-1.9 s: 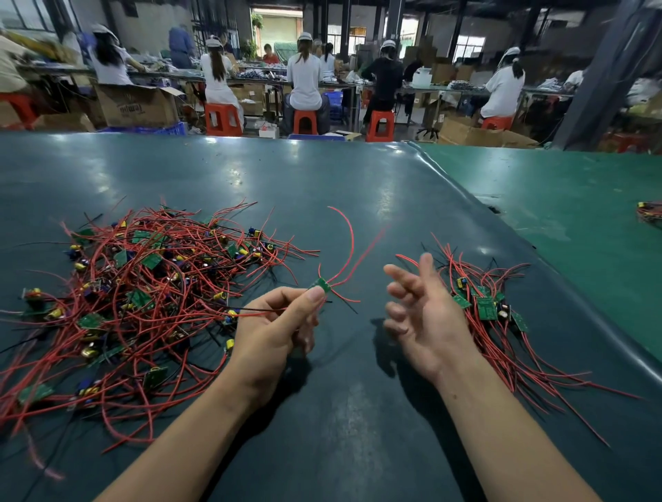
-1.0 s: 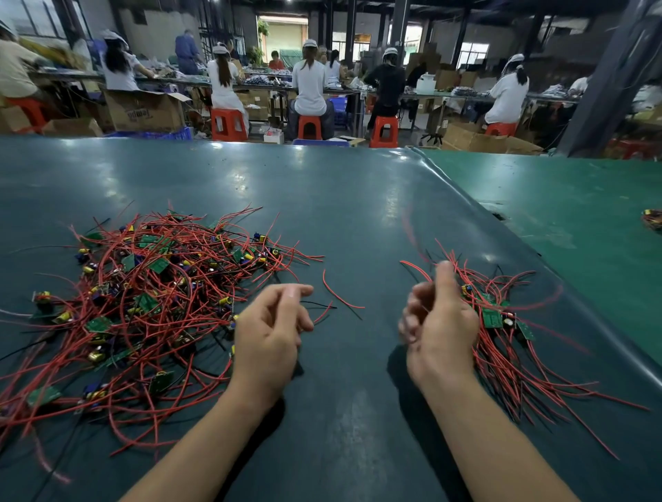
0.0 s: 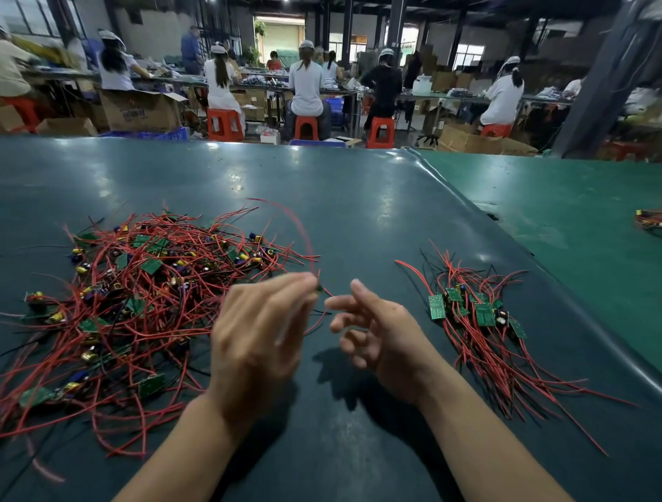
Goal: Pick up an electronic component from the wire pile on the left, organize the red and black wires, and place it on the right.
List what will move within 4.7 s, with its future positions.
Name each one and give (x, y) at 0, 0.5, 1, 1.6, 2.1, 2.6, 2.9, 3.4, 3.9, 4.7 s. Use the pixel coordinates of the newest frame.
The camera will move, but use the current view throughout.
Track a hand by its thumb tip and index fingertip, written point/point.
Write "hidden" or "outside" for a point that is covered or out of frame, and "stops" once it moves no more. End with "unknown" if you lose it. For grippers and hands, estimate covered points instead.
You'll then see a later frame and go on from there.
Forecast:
small green circuit board with red and black wires: (313, 284) (348, 310) (341, 308) (344, 313) (348, 319) (321, 313) (394, 269) hidden hidden (422, 317)
small green circuit board with red and black wires: (228, 329) (228, 329) (228, 329) (228, 329) (228, 329) (228, 329) hidden hidden hidden (340, 308)
left hand: (307, 300)/(311, 280) (346, 330)/(347, 308) (330, 308)/(334, 304) (346, 322)/(344, 313) (344, 325)/(346, 317) (314, 295)/(328, 322) (245, 272)/(299, 288) (235, 305)/(217, 291) (263, 332)/(256, 314) (335, 319)/(340, 294)
right hand: (350, 281)/(328, 307) (336, 298)/(340, 305) (346, 297)/(342, 298) (391, 270)/(385, 281) (436, 272)/(414, 276) (317, 330)/(314, 311) (394, 269)/(390, 274) (402, 273)/(381, 295) (390, 276)/(373, 297) (324, 303)/(309, 323)

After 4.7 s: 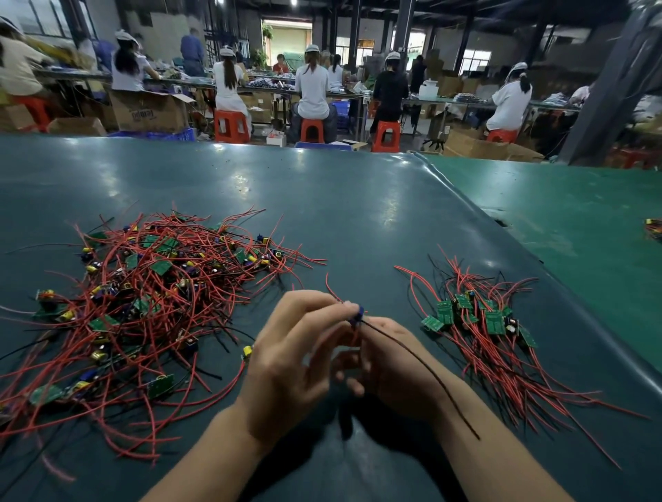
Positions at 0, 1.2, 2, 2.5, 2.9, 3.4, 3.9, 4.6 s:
small green circuit board with red and black wires: (354, 314) (319, 300) (334, 345) (335, 355) (336, 362) (338, 361) (339, 370) (346, 371)
left hand: (346, 324)/(352, 299) (308, 289)/(321, 301) (346, 311)/(360, 340) (349, 328)/(354, 347) (360, 338)/(357, 356) (364, 337)/(358, 354) (358, 344)/(359, 363) (356, 343)/(360, 362)
right hand: (335, 307)/(319, 327) (387, 279)/(377, 291) (349, 312)/(334, 318) (348, 306)/(338, 319) (369, 294)/(363, 310) (352, 299)/(337, 318) (366, 297)/(368, 322) (357, 295)/(347, 319)

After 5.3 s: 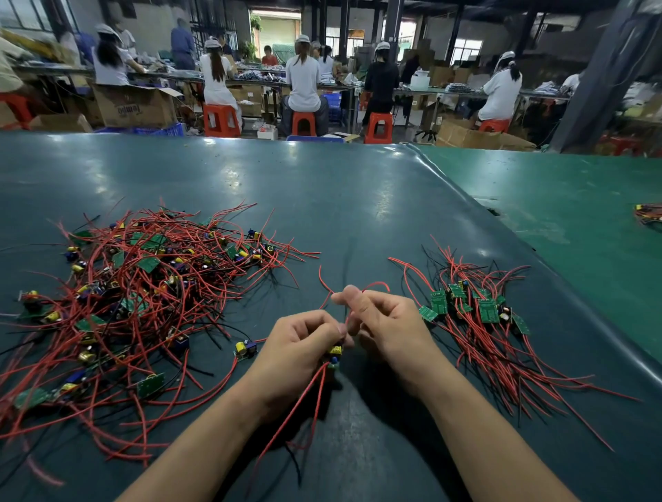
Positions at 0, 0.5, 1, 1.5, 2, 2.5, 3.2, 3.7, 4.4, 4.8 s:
small green circuit board with red and black wires: (334, 354) (334, 372) (331, 345) (323, 306) (322, 303) (328, 313) (331, 323) (334, 326) (336, 331) (311, 313)
left hand: (343, 326)/(350, 349) (356, 346)/(356, 369) (354, 321)/(349, 336) (327, 294)/(308, 298) (315, 301)/(312, 296) (324, 305)/(324, 302) (333, 314)/(330, 311) (333, 315)/(330, 314) (334, 310)/(334, 315) (313, 296)/(316, 303)
right hand: (346, 289)/(334, 310) (357, 287)/(353, 311) (408, 265)/(376, 280) (348, 287)/(328, 288) (331, 307)/(319, 290) (332, 305)/(321, 301) (330, 312)/(330, 310) (332, 309)/(332, 311) (330, 309)/(330, 310) (327, 333)/(318, 295)

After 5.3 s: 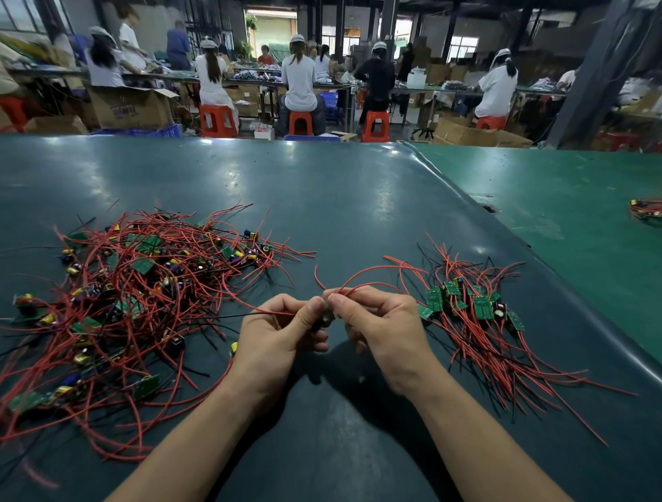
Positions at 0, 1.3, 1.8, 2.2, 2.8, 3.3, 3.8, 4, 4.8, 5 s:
small green circuit board with red and black wires: (326, 314) (418, 259) hidden hidden hidden hidden hidden hidden hidden hidden
small green circuit board with red and black wires: hidden hidden hidden (167, 259) (333, 282) (325, 297) (277, 291) (308, 303) (305, 308) (283, 318)
left hand: (321, 305)/(315, 315) (312, 293)/(306, 320) (187, 300)/(167, 281) (199, 267)/(199, 255) (336, 328)/(329, 339) (324, 301)/(324, 301) (278, 279)/(277, 298) (308, 295)/(310, 307) (309, 300)/(293, 325) (312, 300)/(291, 322)
right hand: (331, 299)/(326, 302) (410, 263)/(424, 263) (396, 277)/(388, 282) (351, 290)/(344, 297) (348, 283)/(338, 278) (335, 295)/(333, 302) (407, 259)/(403, 270) (339, 289)/(328, 302) (445, 250)/(432, 259) (400, 256)/(389, 265)

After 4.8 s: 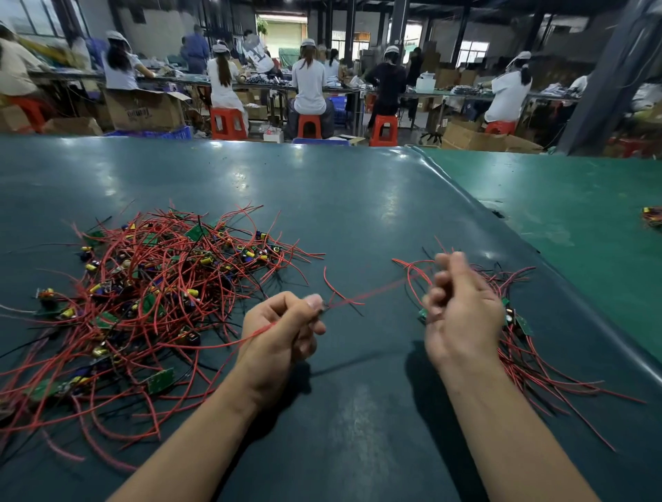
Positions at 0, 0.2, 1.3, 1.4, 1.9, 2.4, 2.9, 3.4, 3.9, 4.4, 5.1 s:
small green circuit board with red and black wires: (316, 307) (295, 317) (326, 305) (331, 309) (333, 316) (287, 277) (291, 274) (326, 299) (344, 297) (478, 299) (478, 299)
left hand: (319, 299)/(304, 324) (322, 300)/(302, 321) (342, 313)/(324, 298) (346, 319)/(327, 304) (345, 323)/(321, 318) (290, 283)/(278, 261) (294, 284)/(282, 262) (318, 306)/(318, 282) (323, 309)/(328, 266) (219, 299)/(195, 276) (221, 285)/(218, 270)
right hand: (454, 253)/(441, 262) (410, 258)/(398, 268) (341, 294)/(330, 290) (342, 294)/(333, 292) (415, 267)/(403, 273) (339, 320)/(331, 315) (398, 273)/(387, 263) (342, 300)/(329, 317) (336, 304)/(341, 302) (403, 270)/(392, 284) (365, 282)/(358, 298)

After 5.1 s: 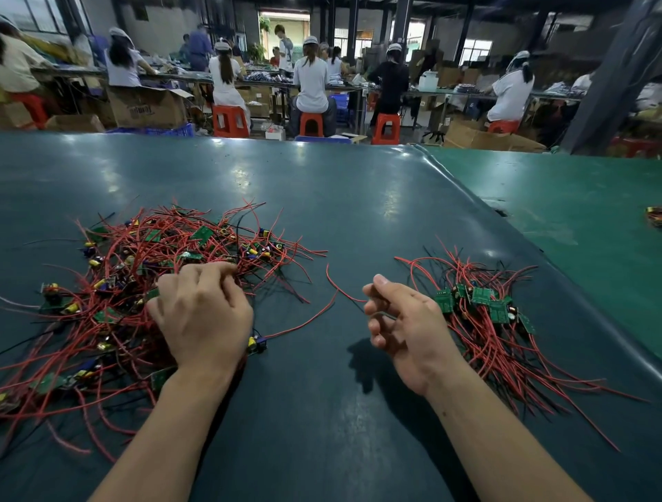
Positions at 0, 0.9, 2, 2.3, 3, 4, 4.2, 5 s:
small green circuit board with red and black wires: hidden hidden (362, 275) (347, 299) (344, 310) (341, 319) (325, 301) (338, 314)
left hand: (226, 280)/(223, 266) (242, 287)/(237, 287) (347, 307)/(338, 310) (347, 299)/(345, 290) (357, 314)/(352, 305) (357, 322)/(353, 317) (342, 297)/(336, 295) (352, 314)/(349, 314)
right hand: (369, 279)/(362, 294) (362, 286)/(357, 300) (379, 274)/(362, 277) (352, 292)/(348, 287) (352, 294)/(342, 298) (437, 262)/(433, 268) (433, 249)/(386, 270) (432, 259)/(421, 268)

